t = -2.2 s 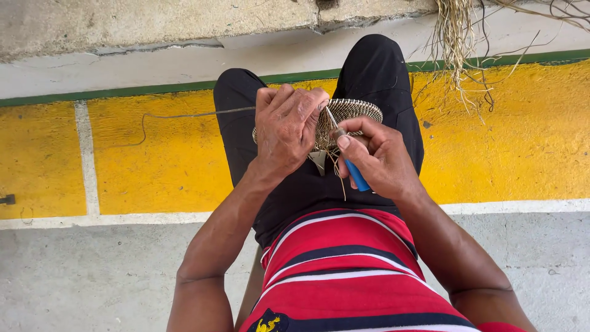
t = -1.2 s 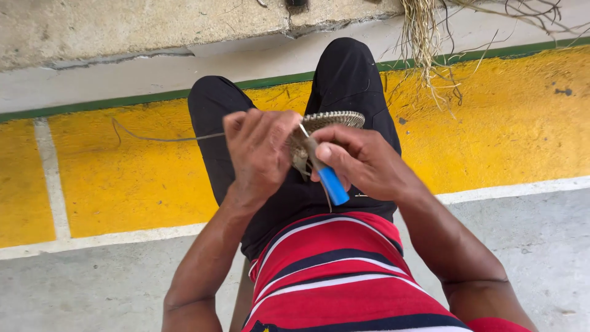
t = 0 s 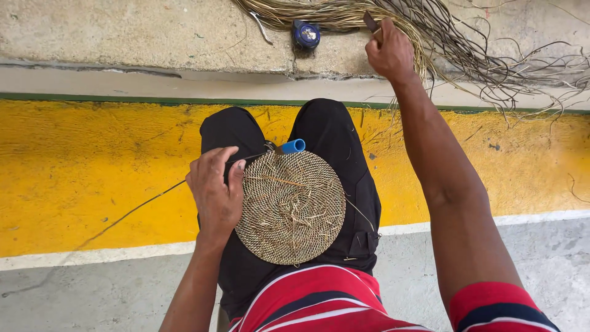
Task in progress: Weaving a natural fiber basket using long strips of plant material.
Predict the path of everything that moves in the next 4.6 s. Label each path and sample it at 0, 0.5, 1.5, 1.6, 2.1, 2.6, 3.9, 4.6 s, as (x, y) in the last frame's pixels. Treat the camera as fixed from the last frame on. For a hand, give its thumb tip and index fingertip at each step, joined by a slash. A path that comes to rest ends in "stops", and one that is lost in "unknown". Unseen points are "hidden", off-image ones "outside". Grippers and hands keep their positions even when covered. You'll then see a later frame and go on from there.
round woven basket base: (289, 207) (291, 199) (280, 194) stops
blue-handled awl: (289, 148) (277, 139) stops
small wooden-handled knife: (376, 30) (361, 18) (367, 154) (371, 157) (440, 211) (400, 175) (401, 163) (326, 184)
long pale fiber strip: hidden hidden (306, 146) (305, 143) (337, 166) (339, 235) (345, 290) (339, 281)
left hand: (242, 164)/(235, 148) (236, 167)/(231, 155) (240, 98)/(252, 93) (219, 92)/(232, 93) (178, 80)/(198, 89) (303, 182)/(305, 184) (308, 205)/(313, 215) (314, 197)/(310, 195)
right hand: (373, 44)/(378, 37) (366, 20)/(367, 20) (336, 158)/(337, 159) (340, 164)/(343, 165) (428, 215)/(428, 215) (404, 179)/(389, 180) (402, 154)/(401, 136) (327, 189)/(322, 173)

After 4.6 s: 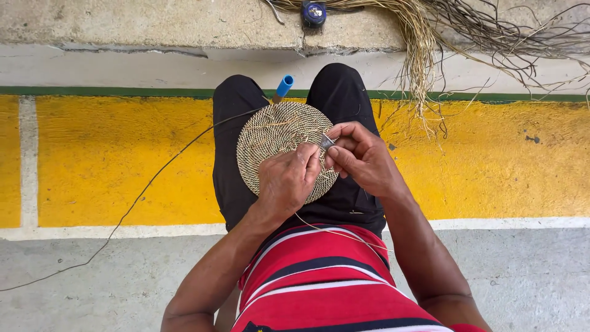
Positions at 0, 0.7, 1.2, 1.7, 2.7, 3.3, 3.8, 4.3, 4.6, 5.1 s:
small wooden-handled knife: (332, 145) (341, 141) (333, 142) (332, 143) (343, 147) (364, 137) (346, 140) (348, 145) (354, 154) (321, 135)
long pale fiber strip: (341, 233) (343, 225) (342, 226) (342, 225) (341, 223) (341, 221) (345, 225) (342, 226) (345, 233) (330, 243)
left hand: (318, 153)/(314, 149) (320, 157)/(316, 147) (322, 159)/(318, 147) (320, 159)/(316, 148) (319, 162)/(319, 169) (326, 168)/(327, 173) (314, 162)/(320, 174) (314, 168)/(320, 181) (299, 177)/(303, 189) (295, 166)/(303, 176)
right hand: (333, 149)/(328, 135) (341, 142)/(338, 132) (333, 146)/(331, 135) (333, 145)/(329, 136) (336, 151)/(332, 145) (378, 131)/(368, 130) (343, 148)/(342, 132) (348, 155)/(348, 140) (360, 163)/(357, 150) (329, 151)/(323, 130)

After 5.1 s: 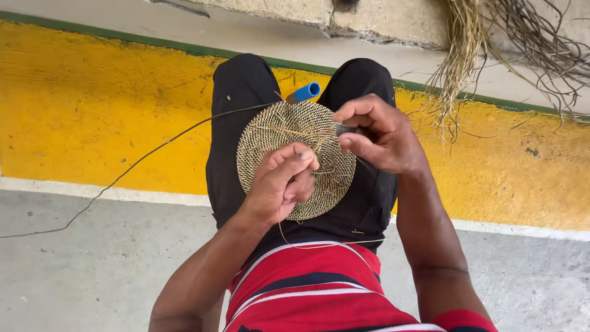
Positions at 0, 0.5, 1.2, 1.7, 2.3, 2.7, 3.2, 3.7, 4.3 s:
round woven basket base: (297, 157) (297, 157) (297, 157) (297, 157) (297, 157) (297, 157) (297, 157) (299, 138) (352, 150)
blue-handled awl: (303, 93) (303, 93) (303, 93) (303, 93) (303, 93) (303, 93) (303, 93) (309, 65) (373, 180)
small wooden-handled knife: (348, 131) (353, 129) (351, 123) (359, 128) outside outside outside outside hidden
long pale fiber strip: (334, 244) (336, 234) (336, 238) (337, 234) (327, 242) (333, 239) (342, 232) (368, 184) (415, 97)
left hand: (303, 154)/(311, 167) (306, 154)/(312, 169) (301, 148)/(309, 161) (302, 156)/(305, 171) (313, 165)/(323, 171) (325, 160)/(324, 154) (343, 159)/(342, 145) (278, 78)/(274, 74) (351, 122)/(356, 104)
right hand: (343, 141)/(340, 116) (350, 142)/(348, 122) (344, 140)/(336, 113) (351, 138)/(349, 123) outside/(365, 1) (341, 130)/(340, 144) (371, 159)/(366, 163) outside/(583, 144) (381, 135)/(380, 130)

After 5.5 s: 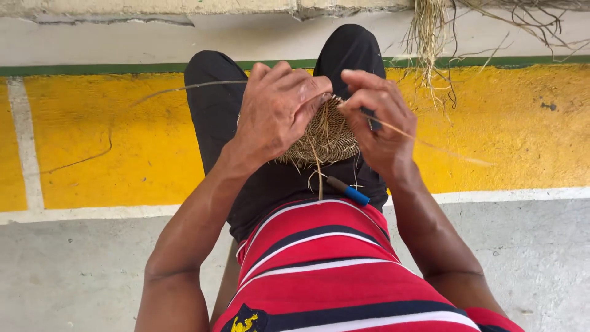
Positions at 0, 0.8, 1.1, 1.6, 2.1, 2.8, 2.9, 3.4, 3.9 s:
round woven basket base: (313, 138) (307, 131) (310, 131) (310, 124) (313, 135) (306, 134) (299, 131) (299, 132) (310, 131)
long pale fiber strip: (410, 137) (392, 148) (368, 143) (372, 152) (341, 89) (348, 60) (339, 84) (364, 82) (345, 70)
left hand: (325, 97)/(330, 83) (319, 109)/(326, 88) (318, 105)/(327, 87) (327, 121)/(314, 104) (333, 136)/(325, 117) (323, 128)/(324, 114) (322, 128)/(323, 112) (320, 124)/(320, 109) (327, 128)/(327, 111)
right hand: (345, 103)/(351, 99) (329, 113)/(341, 108) (324, 119)/(335, 111) (342, 112)/(356, 89) (347, 43)/(349, 52) outside (374, 3)/(359, 51) outside (349, 41)/(351, 66)

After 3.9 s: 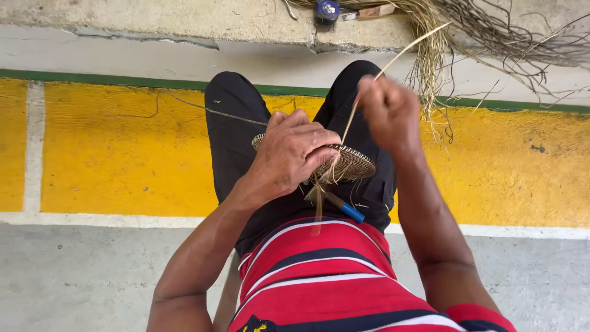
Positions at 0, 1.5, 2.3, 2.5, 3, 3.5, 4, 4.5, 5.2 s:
round woven basket base: (324, 160) (311, 147) (312, 150) (309, 152) (307, 153) (312, 159) (311, 156) (312, 162) (313, 162)
long pale fiber strip: (355, 106) (342, 89) (370, 103) (369, 144) (401, 120) (310, 86) (297, 79) (284, 109) (287, 50)
left hand: (337, 158)/(338, 142) (339, 121)/(337, 115) (343, 117)/(334, 104) (342, 111)/(332, 105) (327, 105)/(329, 114) (333, 116)/(335, 118) (337, 113)/(321, 132) (338, 141)/(338, 119) (335, 144)/(342, 112)
right hand: (362, 81)/(360, 103) (351, 94)/(343, 91) (410, 52)/(406, 44) (386, 92)/(377, 89) (464, 153)/(446, 130) (362, 126)/(359, 131) (484, 162)/(477, 148) (344, 141)/(354, 140) (340, 136)/(346, 133)

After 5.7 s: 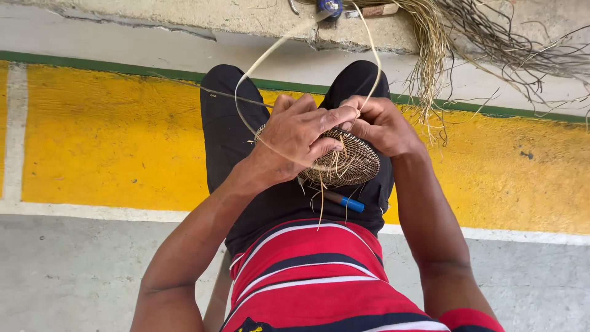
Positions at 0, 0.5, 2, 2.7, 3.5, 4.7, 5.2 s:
round woven basket base: (323, 155) (324, 153) (326, 154) (324, 154) (313, 141) stops
long pale fiber strip: (258, 63) (271, 40) (341, 62) (325, 59) (304, 77) (317, 92) (310, 94)
left hand: (341, 148)/(355, 107) (344, 147)/(351, 122) (340, 146)/(343, 124) (341, 143)/(339, 126) (311, 113)/(305, 101) (311, 113)/(300, 96) (285, 108)/(278, 105)
right hand: (345, 124)/(340, 120) (350, 96)/(339, 113) (338, 93)/(334, 106) (338, 79)/(355, 98) (340, 115)/(337, 101) (341, 132)/(332, 122) (344, 125)/(332, 114)

